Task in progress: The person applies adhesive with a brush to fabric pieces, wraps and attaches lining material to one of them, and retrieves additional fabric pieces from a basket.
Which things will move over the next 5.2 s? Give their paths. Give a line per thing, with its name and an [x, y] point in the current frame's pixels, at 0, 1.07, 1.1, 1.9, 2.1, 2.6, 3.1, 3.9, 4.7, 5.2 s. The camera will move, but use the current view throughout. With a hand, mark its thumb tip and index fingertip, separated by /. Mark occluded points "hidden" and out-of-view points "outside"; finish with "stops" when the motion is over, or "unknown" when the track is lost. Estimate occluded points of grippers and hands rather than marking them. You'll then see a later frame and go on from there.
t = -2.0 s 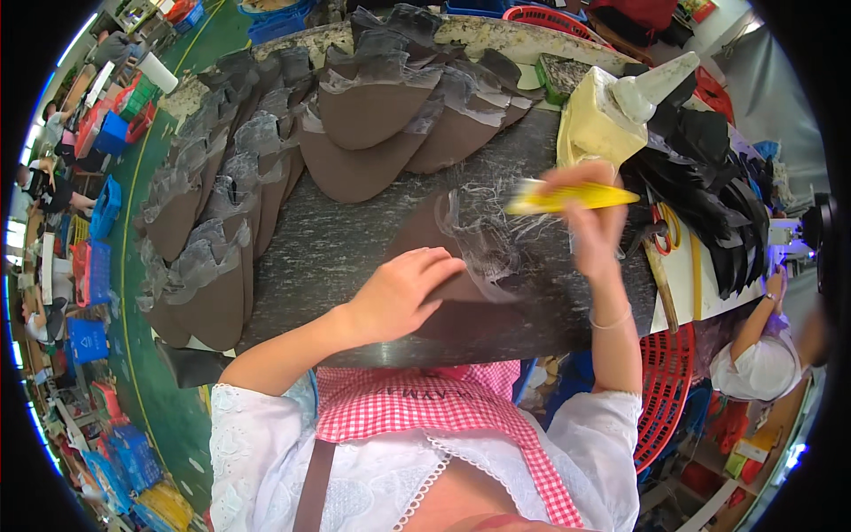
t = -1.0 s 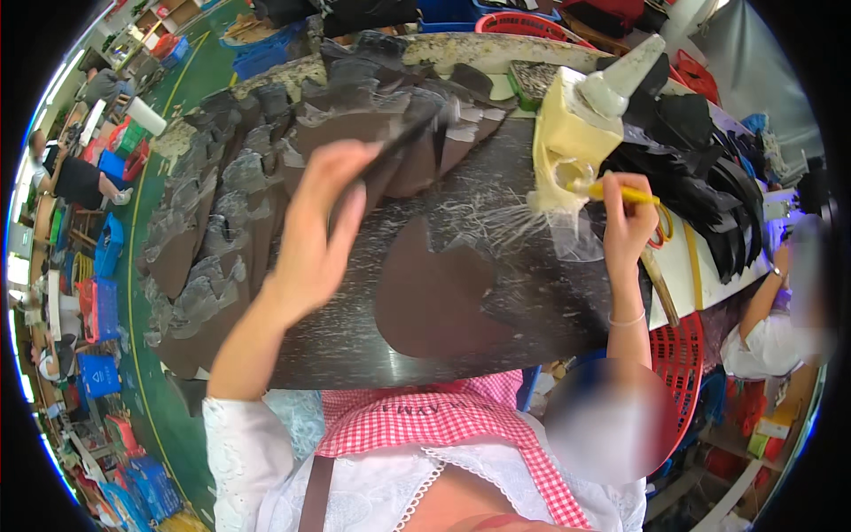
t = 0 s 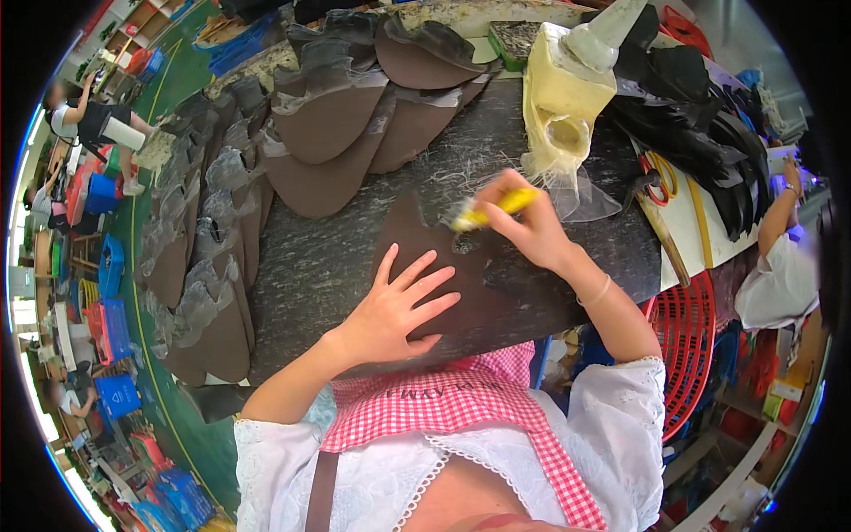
yellow glue brush: [497, 207] [543, 268] [534, 251] [595, 139] [590, 160] [505, 187] [564, 126] stops
brown fabric shoe piece: [439, 277] [439, 277] [439, 277] [429, 265] [389, 208] [386, 212] [415, 212] [406, 195] hidden hidden
stack of brown fabric pieces: hidden hidden hidden hidden hidden hidden hidden hidden [665, 378] [621, 389]
left hand: [430, 338]/[457, 302] [438, 335]/[455, 299] [438, 336]/[454, 300] [445, 296]/[465, 264] [367, 222]/[369, 203] [370, 222]/[372, 201] [394, 233]/[398, 206] [357, 223]/[374, 177] [562, 321]/[595, 315] [541, 319]/[556, 306]
right hand: [491, 213]/[496, 208] [522, 262]/[534, 265] [512, 251]/[523, 255] [599, 128]/[598, 133] [594, 148]/[590, 149] [506, 185]/[508, 176] [479, 189]/[490, 137] [640, 165]/[599, 105] [641, 361]/[642, 363] [615, 396]/[597, 405]

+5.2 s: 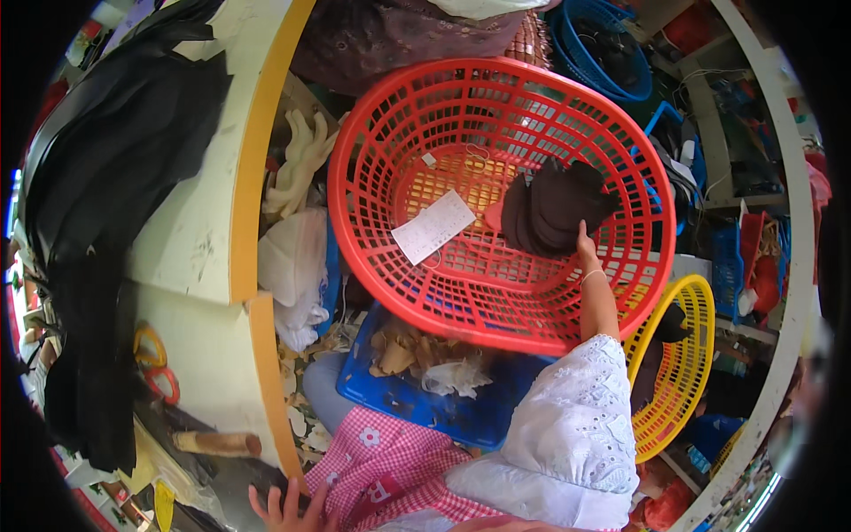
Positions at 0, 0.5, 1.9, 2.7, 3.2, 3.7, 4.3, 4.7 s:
stack of brown fabric pieces: [556, 209] [535, 198] [508, 179] [508, 334] outside outside outside outside
left hand: [327, 515]/[319, 493] [325, 523]/[324, 507] [338, 522]/[328, 500] outside/[277, 483] outside outside outside outside
right hand: [561, 218]/[563, 238] [536, 215]/[559, 217] [510, 185]/[515, 189] [552, 360]/[506, 314] outside outside outside [159, 519]/[148, 513]

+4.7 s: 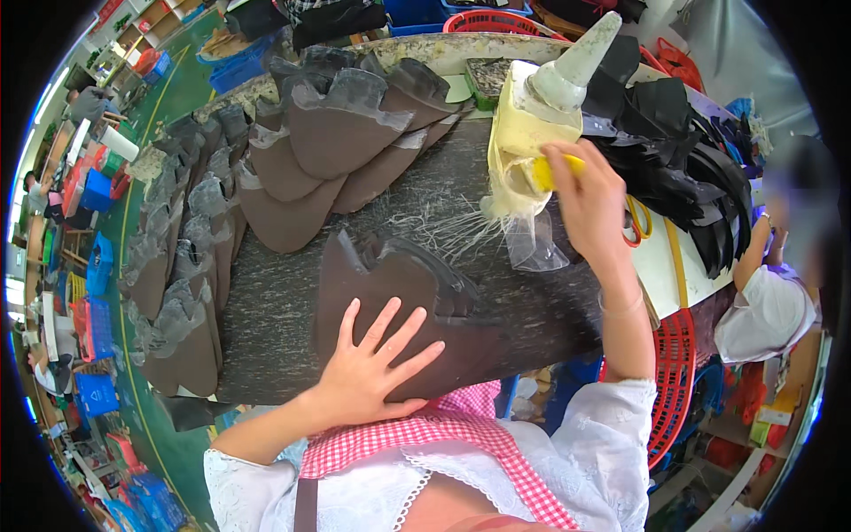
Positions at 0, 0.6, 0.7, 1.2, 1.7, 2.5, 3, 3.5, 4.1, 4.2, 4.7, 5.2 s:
yellow glue brush: [551, 169] [499, 188] [510, 199] [597, 196] [501, 244] [488, 261] [516, 390] [456, 219] [439, 185] [394, 236] [590, 177] [474, 224]
brown fabric shoe piece: [396, 323] [396, 323] [396, 323] [396, 323] [396, 323] [396, 323] [396, 323] [396, 323] [396, 323] [396, 323] [366, 264] [355, 265]
left hand: [414, 395]/[433, 342] [409, 388]/[437, 342] [411, 388]/[439, 341] [418, 387]/[439, 336] [414, 383]/[435, 336] [414, 381]/[428, 335] [414, 381]/[420, 336] [411, 379]/[420, 339] [403, 383]/[425, 341] [401, 383]/[425, 341] [337, 285]/[351, 264] [334, 290]/[348, 263]
right hand: [544, 168]/[547, 151] [494, 193]/[510, 189] [499, 195]/[517, 197] [629, 186]/[618, 186] [495, 228]/[498, 221] [469, 262]/[479, 258] [497, 384]/[510, 383] [448, 218]/[453, 216] [413, 191]/[418, 184] [403, 221]/[407, 208] [578, 165]/[578, 170] [472, 217]/[475, 209]

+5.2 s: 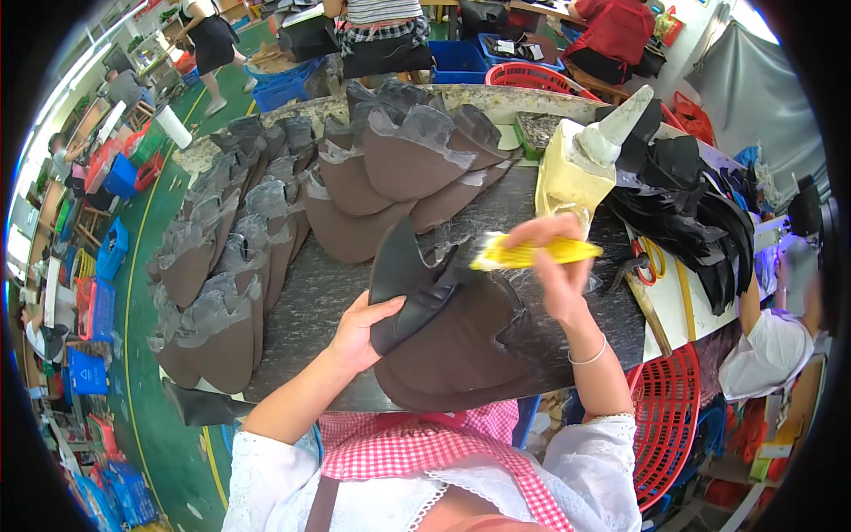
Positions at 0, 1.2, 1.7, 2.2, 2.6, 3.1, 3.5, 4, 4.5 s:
yellow glue brush: [535, 251] [563, 305] [512, 297] [556, 360] [590, 222] [521, 331] [574, 378] [585, 218] [443, 241]
brown fabric shoe piece: [415, 283] [367, 173] stops
left hand: [396, 302]/[409, 281] [448, 401]/[474, 368] [446, 399]/[473, 367] [445, 402]/[471, 368] [445, 402]/[471, 369] [445, 399]/[471, 368] [445, 398]/[469, 368] [449, 401]/[474, 366] [444, 403]/[481, 353]
right hand: [533, 246]/[535, 239] [555, 289]/[553, 294] [512, 303]/[519, 293] [555, 358]/[556, 351] [578, 217]/[587, 219] [520, 317]/[528, 316] [550, 376]/[563, 374] [585, 210]/[598, 214] [430, 243]/[449, 241]

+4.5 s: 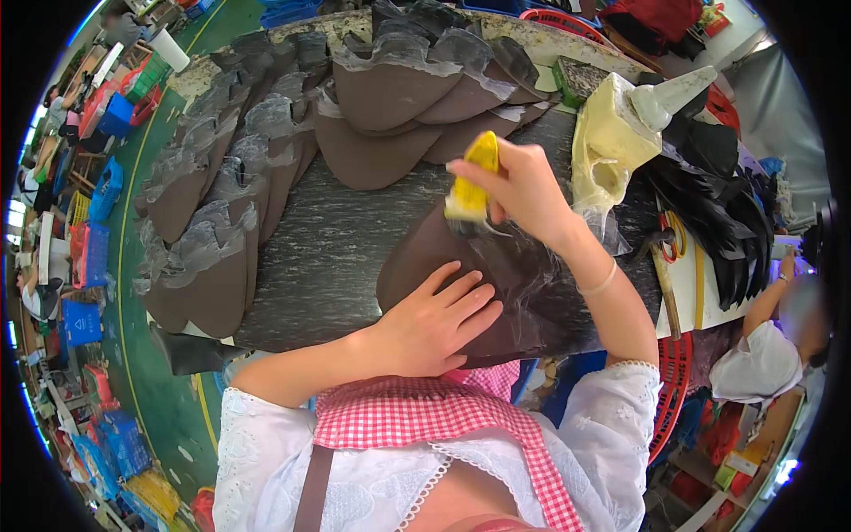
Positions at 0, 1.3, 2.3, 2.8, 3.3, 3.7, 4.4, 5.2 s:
yellow glue brush: [473, 176] [621, 160] [593, 300] [547, 313] [596, 358] [478, 190] [515, 168] [643, 171]
brown fabric shoe piece: [464, 286] [395, 91] [386, 114] stops
left hand: [452, 356]/[501, 307] [388, 130]/[380, 74] [450, 362]/[493, 327] [453, 358]/[492, 321] [452, 360]/[493, 323] [458, 360]/[496, 322] [449, 359]/[487, 316] unknown
right hand: [459, 176]/[478, 176] [615, 155]/[625, 159] [601, 278]/[597, 280] [527, 320]/[540, 311] [587, 347]/[591, 346] [469, 183]/[471, 182] [500, 179]/[507, 169] [650, 159]/[648, 165]

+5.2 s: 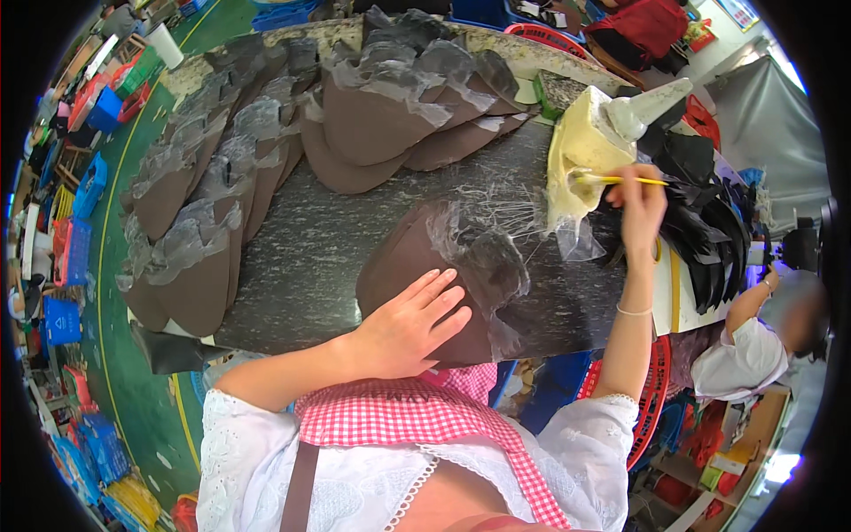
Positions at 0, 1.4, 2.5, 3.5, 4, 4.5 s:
yellow glue brush: [618, 180] [554, 217] [559, 267] [495, 288] [526, 272] [459, 164]
brown fabric shoe piece: [441, 282] [409, 240] [496, 68] stops
right hand: [625, 167]/[623, 173] [556, 220]/[567, 204] [574, 246]/[567, 238] [484, 306]/[499, 293] [523, 264]/[518, 260] [442, 179]/[446, 175]

